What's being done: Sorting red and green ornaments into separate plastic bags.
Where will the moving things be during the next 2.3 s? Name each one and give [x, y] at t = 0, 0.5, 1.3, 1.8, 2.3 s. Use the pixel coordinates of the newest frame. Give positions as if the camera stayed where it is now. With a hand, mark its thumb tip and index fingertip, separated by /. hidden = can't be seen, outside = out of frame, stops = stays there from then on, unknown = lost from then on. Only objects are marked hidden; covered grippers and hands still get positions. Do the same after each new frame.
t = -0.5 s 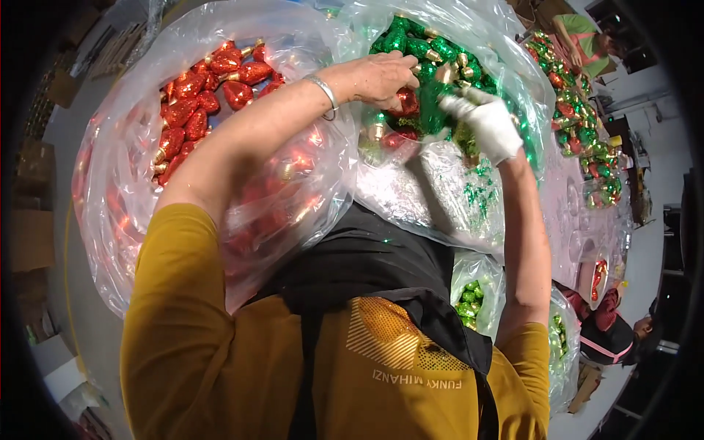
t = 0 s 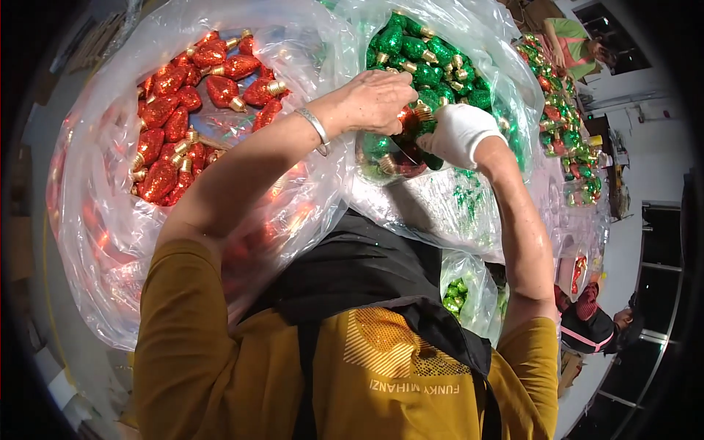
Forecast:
green glitter bulb ornament: [427, 132] [429, 142] [427, 119] [431, 115] [447, 116]
left hand: [394, 119]/[402, 101] [394, 124]/[402, 102] [396, 122]/[418, 100] [389, 115]/[400, 99] [393, 118]/[406, 102]
right hand: [424, 145]/[448, 137] [413, 117]/[423, 110] [426, 127]/[439, 120] [445, 142]/[452, 130] [465, 129]/[467, 112]

